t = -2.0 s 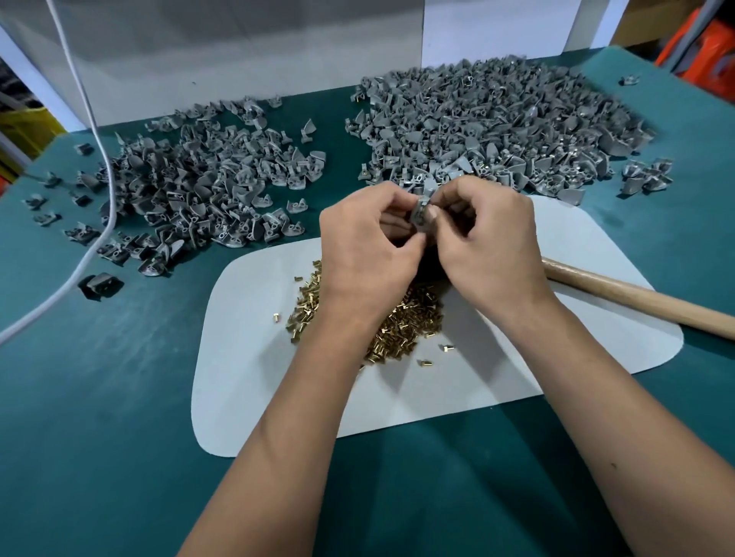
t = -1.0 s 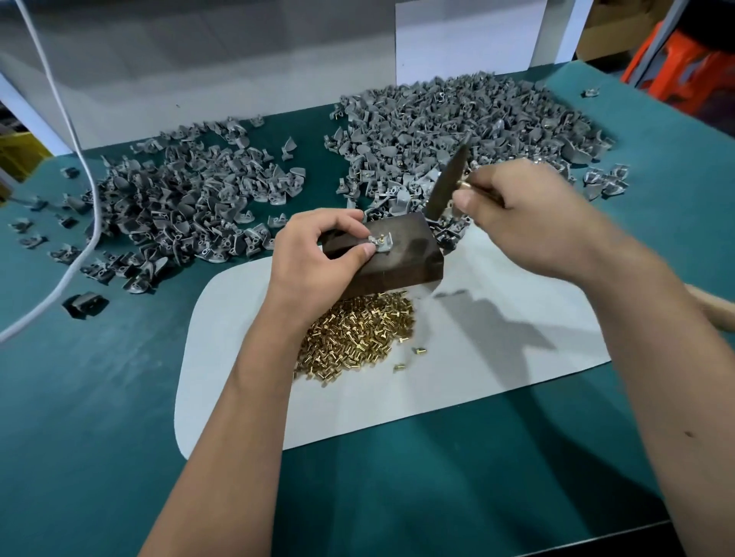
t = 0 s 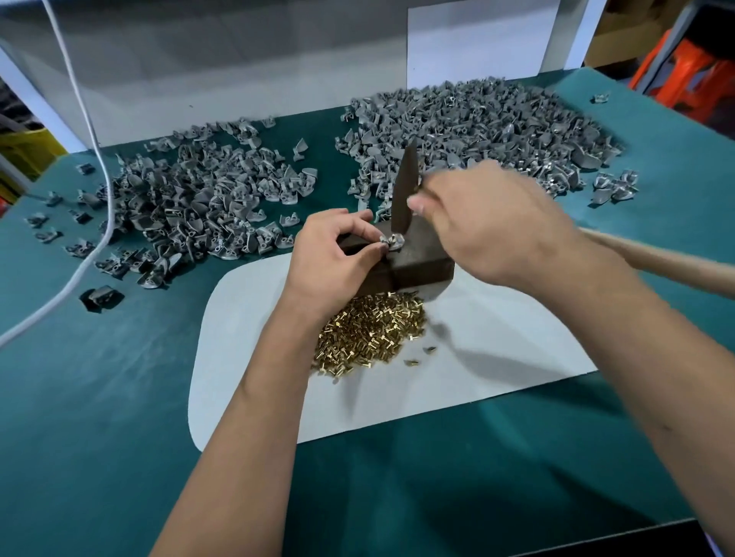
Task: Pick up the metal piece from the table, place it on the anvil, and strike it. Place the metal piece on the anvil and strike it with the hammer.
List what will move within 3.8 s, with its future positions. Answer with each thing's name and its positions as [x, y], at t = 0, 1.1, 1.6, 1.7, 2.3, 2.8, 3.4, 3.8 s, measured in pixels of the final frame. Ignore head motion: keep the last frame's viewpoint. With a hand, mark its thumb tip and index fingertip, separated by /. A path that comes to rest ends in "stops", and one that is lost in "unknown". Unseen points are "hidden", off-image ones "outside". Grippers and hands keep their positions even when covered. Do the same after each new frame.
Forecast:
wooden-handled hammer: [407, 189] [396, 197] [436, 193] [470, 199] [571, 298] stops
small grey metal piece: [393, 241] [388, 243] [392, 242] [394, 243] [398, 244] [409, 206] hidden hidden
left hand: [378, 251]/[381, 245] [380, 253]/[383, 242] [380, 250]/[386, 240] [381, 246]/[387, 240] [385, 247]/[389, 243] [295, 219]/[299, 218] [279, 236]/[277, 233] [222, 221]/[203, 232]
right hand: [414, 185]/[435, 204] [399, 203]/[417, 220] [428, 200]/[462, 218] [459, 210]/[488, 221] [433, 240]/[434, 217] [392, 214]/[401, 198] [268, 320]/[270, 317] [268, 316]/[263, 316]

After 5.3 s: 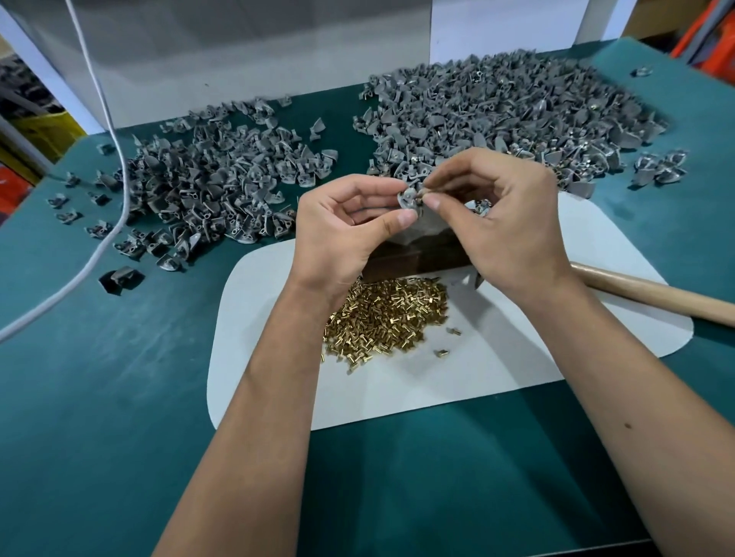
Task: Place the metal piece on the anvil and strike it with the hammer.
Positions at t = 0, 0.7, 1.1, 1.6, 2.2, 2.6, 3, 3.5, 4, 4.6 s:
wooden-handled hammer: [626, 287] [626, 287] [626, 287] [626, 287] [626, 287] [626, 287] [626, 287] [562, 270] [518, 211] [426, 183]
small grey metal piece: [409, 199] [408, 207] [408, 207] [406, 202] [419, 198] [422, 201] [419, 205] [409, 221] [411, 225] [407, 228]
left hand: [412, 223]/[400, 193] [413, 233]/[399, 204] [413, 231]/[402, 203] [403, 220]/[402, 196] [418, 218]/[410, 198] [422, 222]/[419, 209] [427, 231]/[418, 206] [404, 224]/[408, 208] [402, 233]/[400, 222] [402, 237]/[403, 224]
right hand: [427, 195]/[428, 182] [427, 212]/[430, 201] [427, 213]/[430, 202] [423, 206]/[421, 198] [438, 193]/[433, 189] [439, 200]/[435, 197] [435, 200]/[430, 200] [497, 227]/[515, 241] [515, 217]/[532, 235] [432, 186]/[444, 204]

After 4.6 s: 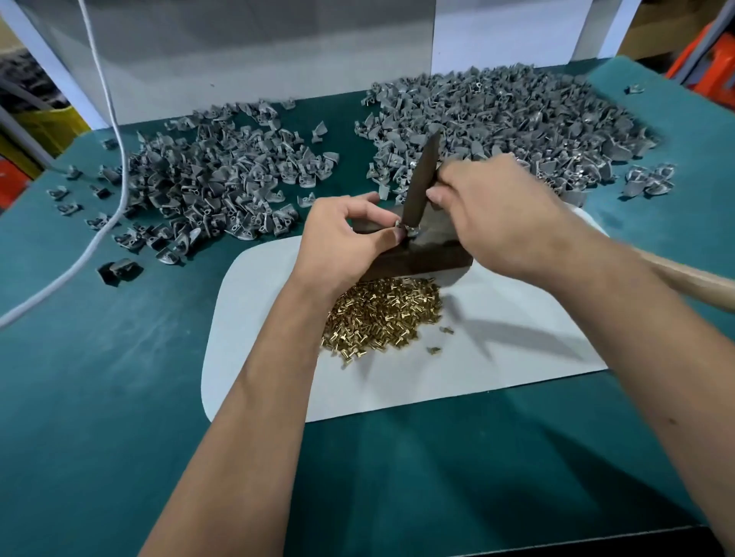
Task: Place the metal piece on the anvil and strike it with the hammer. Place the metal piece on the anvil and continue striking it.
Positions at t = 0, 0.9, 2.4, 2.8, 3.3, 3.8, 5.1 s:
wooden-handled hammer: [423, 181] [419, 188] [504, 246] [615, 311] stops
small grey metal piece: hidden hidden hidden hidden hidden [283, 225] [347, 183]
left hand: [399, 237]/[400, 224] [400, 237]/[404, 223] [396, 230]/[406, 219] [404, 230]/[412, 221] [300, 220]/[302, 203] [288, 224]/[296, 209] [360, 191]/[335, 163]
right hand: [430, 188]/[441, 206] [431, 174]/[441, 183] [502, 254]/[526, 256] [435, 236]/[442, 218] [409, 183]/[447, 199] [337, 185]/[366, 185] [410, 202]/[398, 196]

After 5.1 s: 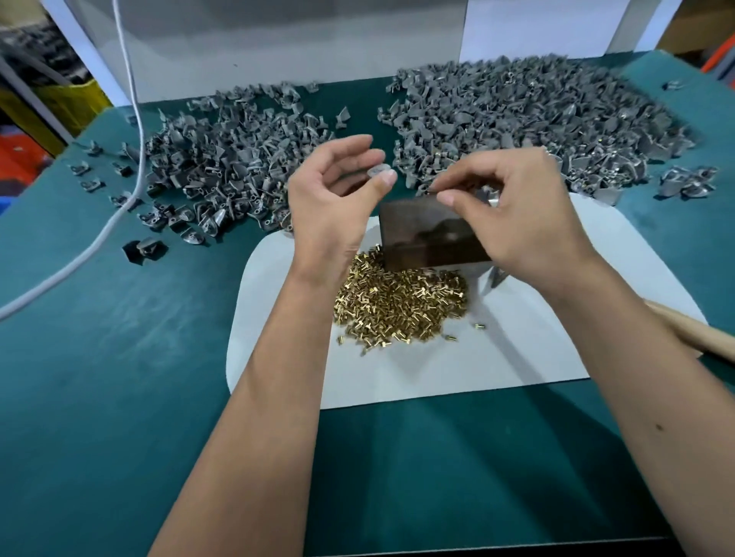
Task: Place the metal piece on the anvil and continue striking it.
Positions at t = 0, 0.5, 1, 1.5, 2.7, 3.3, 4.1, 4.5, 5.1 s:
wooden-handled hammer: [672, 322] [672, 322] [672, 322] [672, 322] [672, 322] [672, 322] [539, 161] [535, 230] [662, 278]
small grey metal piece: [379, 171] [448, 207] [448, 214] [445, 207] [448, 197] [453, 201] [445, 219] [441, 205] [446, 209]
left hand: [393, 180]/[368, 150] [452, 226]/[448, 176] [445, 228]/[451, 182] [442, 229]/[440, 182] [445, 224]/[438, 190] [450, 220]/[452, 196] [434, 226]/[435, 218] [425, 214]/[422, 213] [449, 225]/[438, 193]
right hand: [444, 193]/[432, 186] [463, 207]/[467, 190] [470, 211]/[478, 194] [466, 208]/[468, 192] [465, 199]/[458, 200] [470, 195]/[465, 197] [523, 172]/[525, 210] [535, 237]/[549, 246] [455, 202]/[449, 199]

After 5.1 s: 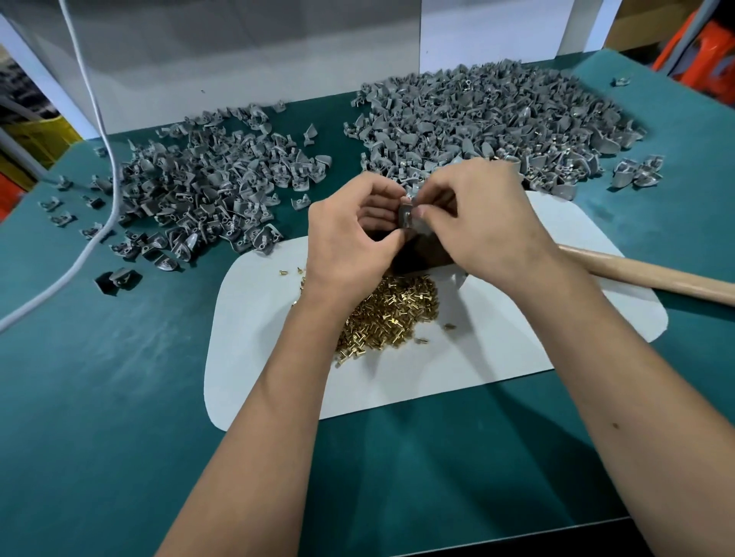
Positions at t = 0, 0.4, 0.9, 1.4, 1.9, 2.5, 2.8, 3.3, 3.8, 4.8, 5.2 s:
wooden-handled hammer: [620, 269] [620, 269] [620, 269] [620, 269] [491, 236] [437, 164] [422, 178] [426, 149] [419, 156] [489, 239] [594, 283]
left hand: [411, 232]/[398, 202] [416, 227]/[405, 196] [406, 231]/[410, 203] [425, 232]/[418, 194] [389, 224]/[394, 220] [392, 230]/[395, 226] [392, 228]/[395, 225] [391, 228]/[393, 224] [390, 230]/[394, 226] [389, 223]/[396, 223] [391, 217]/[394, 215]
right hand: [415, 209]/[409, 207] [421, 206]/[413, 206] [428, 211]/[413, 208] [447, 185]/[437, 204] [499, 252]/[521, 255] [439, 170]/[457, 203] [426, 187]/[448, 210] [428, 165]/[444, 186] [432, 161]/[462, 185] [496, 246]/[522, 250] [415, 217]/[423, 192]

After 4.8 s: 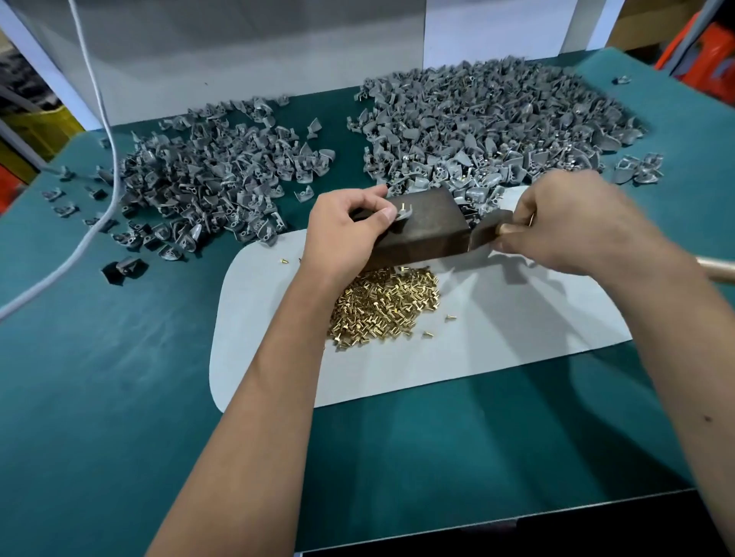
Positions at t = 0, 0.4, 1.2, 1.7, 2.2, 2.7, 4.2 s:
wooden-handled hammer: [494, 229] [596, 272] [596, 272] [596, 272] [596, 272] [596, 272] [426, 152]
small grey metal piece: [402, 212] [407, 200] [408, 196] [412, 196] [413, 197] [417, 195] [414, 215]
left hand: [393, 215]/[401, 216] [395, 209]/[399, 208] [400, 196]/[402, 193] [401, 193]/[403, 193] [398, 192]/[404, 197] [404, 204]/[408, 195] [402, 216]/[404, 213]
right hand: [499, 239]/[524, 244] [419, 209]/[427, 185] [410, 203]/[413, 185] [410, 193]/[420, 196] [407, 197]/[418, 203] [412, 207]/[422, 185] [440, 153]/[444, 160]

